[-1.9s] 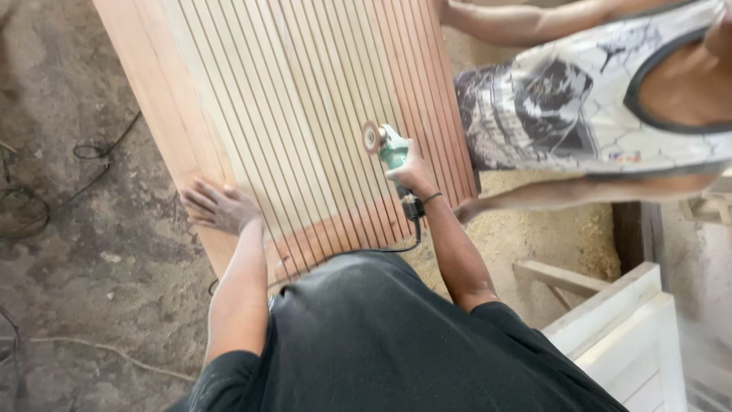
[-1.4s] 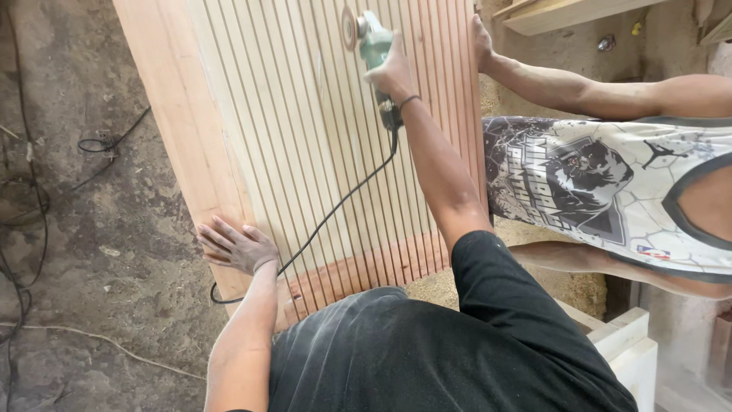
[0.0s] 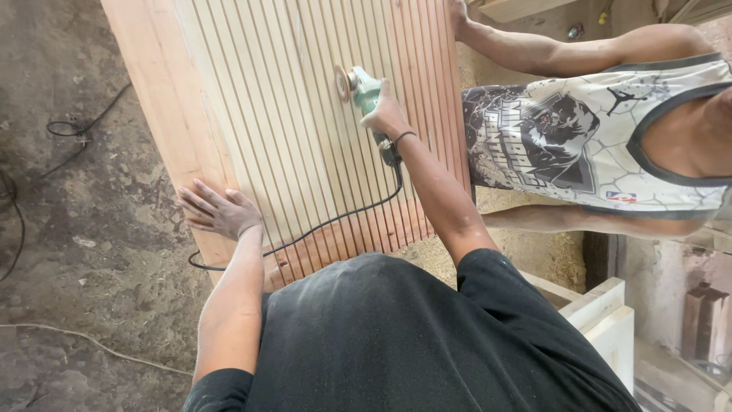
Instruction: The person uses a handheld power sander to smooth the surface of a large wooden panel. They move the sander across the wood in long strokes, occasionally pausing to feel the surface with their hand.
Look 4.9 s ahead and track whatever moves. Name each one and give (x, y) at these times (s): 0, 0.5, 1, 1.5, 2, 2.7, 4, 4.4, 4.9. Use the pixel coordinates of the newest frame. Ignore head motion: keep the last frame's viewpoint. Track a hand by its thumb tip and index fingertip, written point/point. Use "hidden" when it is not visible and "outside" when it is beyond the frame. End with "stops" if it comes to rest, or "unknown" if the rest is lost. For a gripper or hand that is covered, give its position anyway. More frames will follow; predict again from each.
green corded handheld disc sander: (369, 102) (378, 148) (390, 193) (386, 185) (367, 83) (381, 158) (413, 281) (394, 178) (351, 32)
left hand: (230, 189)/(191, 180) (232, 192)/(192, 182) (238, 205)/(206, 184) (236, 210)/(207, 188) (235, 208)/(210, 186) (234, 211)/(209, 189) (292, 238)/(281, 214) (196, 191)/(164, 183) (185, 191)/(165, 186)
right hand: (365, 122)/(385, 80) (373, 168)/(390, 132) (385, 214)/(400, 180) (382, 204)/(398, 169) (361, 105)/(384, 67) (378, 179)/(398, 140) (406, 296)/(416, 260) (387, 195)/(405, 165) (343, 58)/(362, 16)

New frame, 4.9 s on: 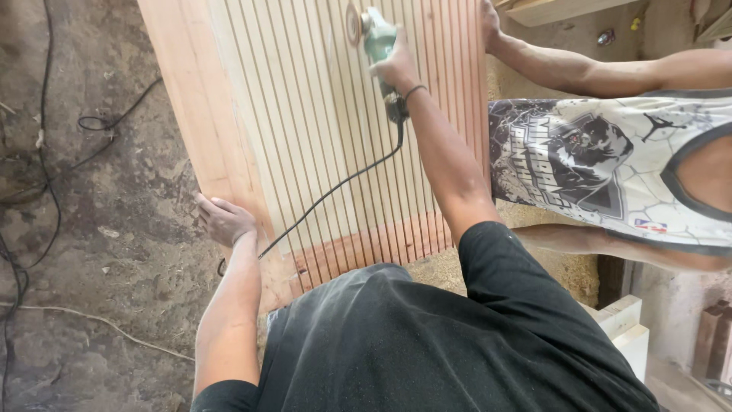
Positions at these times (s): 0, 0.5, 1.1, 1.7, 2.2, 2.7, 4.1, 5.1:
green corded handheld disc sander: (381, 47) (370, 16) (380, 58) (393, 180) (403, 245) (416, 298) (364, 57) (389, 184)
left hand: (213, 201)/(194, 195) (214, 200)/(197, 196) (214, 200)/(196, 195) (221, 202)/(194, 200) (221, 193)/(202, 198) (219, 194)/(201, 202) (210, 208)/(217, 219) (207, 207)/(215, 217)
right hand: (371, 72)/(393, 31) (363, 36)/outside (375, 83)/(394, 40) (387, 197)/(409, 158) (401, 264)/(422, 223) (413, 316)/(427, 276) (358, 78)/(384, 31) (381, 205)/(404, 165)

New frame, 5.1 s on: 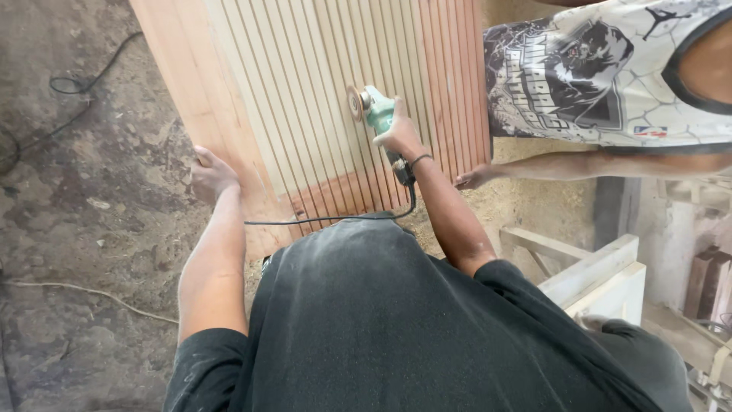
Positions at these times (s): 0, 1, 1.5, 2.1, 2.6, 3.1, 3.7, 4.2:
green corded handheld disc sander: (383, 120) (409, 238) (384, 102) outside outside (360, 60) (385, 183) (397, 237)
right hand: (376, 142)/(398, 99) (407, 256)/(418, 214) (375, 120)/(389, 82) outside outside (354, 87)/(373, 38) (381, 202)/(395, 160) (396, 256)/(409, 216)

